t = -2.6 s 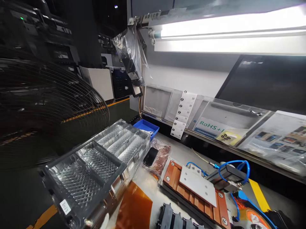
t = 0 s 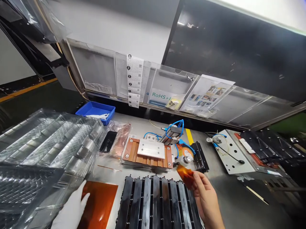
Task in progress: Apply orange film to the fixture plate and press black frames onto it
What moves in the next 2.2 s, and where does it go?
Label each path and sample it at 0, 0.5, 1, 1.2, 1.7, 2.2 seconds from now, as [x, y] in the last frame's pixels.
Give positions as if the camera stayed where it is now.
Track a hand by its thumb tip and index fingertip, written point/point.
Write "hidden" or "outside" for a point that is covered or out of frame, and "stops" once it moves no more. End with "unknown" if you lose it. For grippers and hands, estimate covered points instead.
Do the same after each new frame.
orange film strip: [185, 176] [159, 201] [152, 165] [153, 156] [151, 151] [152, 151]
right hand: [195, 173]/[192, 173] [149, 185]/[151, 186] [171, 163]/[169, 171] [168, 154]/[167, 163] [164, 149]/[167, 156] [163, 148]/[166, 154]

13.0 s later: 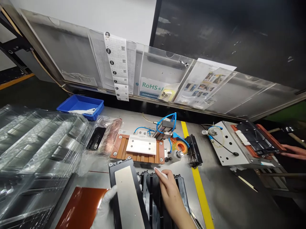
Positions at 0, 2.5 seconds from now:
black frame with silver panel: [127, 197] [105, 207]
small white tool: [161, 173] [140, 206]
left hand: [121, 185]/[133, 178] [102, 187]/[107, 182]
right hand: [162, 180]/[154, 170] [143, 207]/[133, 205]

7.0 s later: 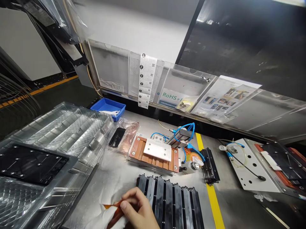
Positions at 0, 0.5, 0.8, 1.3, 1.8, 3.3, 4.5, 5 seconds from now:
orange film strip: [112, 206] [151, 182] [174, 165] [158, 192] [160, 161] [159, 149] stops
right hand: [120, 205]/[120, 202] [171, 170]/[169, 169] [182, 163]/[179, 164] [152, 179]/[154, 178] [179, 162]/[176, 169] [182, 168]/[181, 167] [185, 198]/[180, 194] unknown

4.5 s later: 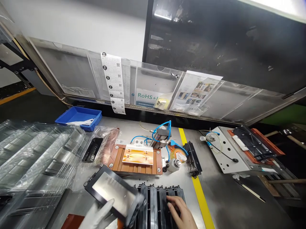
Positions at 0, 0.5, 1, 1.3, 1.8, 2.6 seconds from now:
black frame with silver panel: hidden [136, 168] [138, 155] [139, 155] [138, 155] [128, 194]

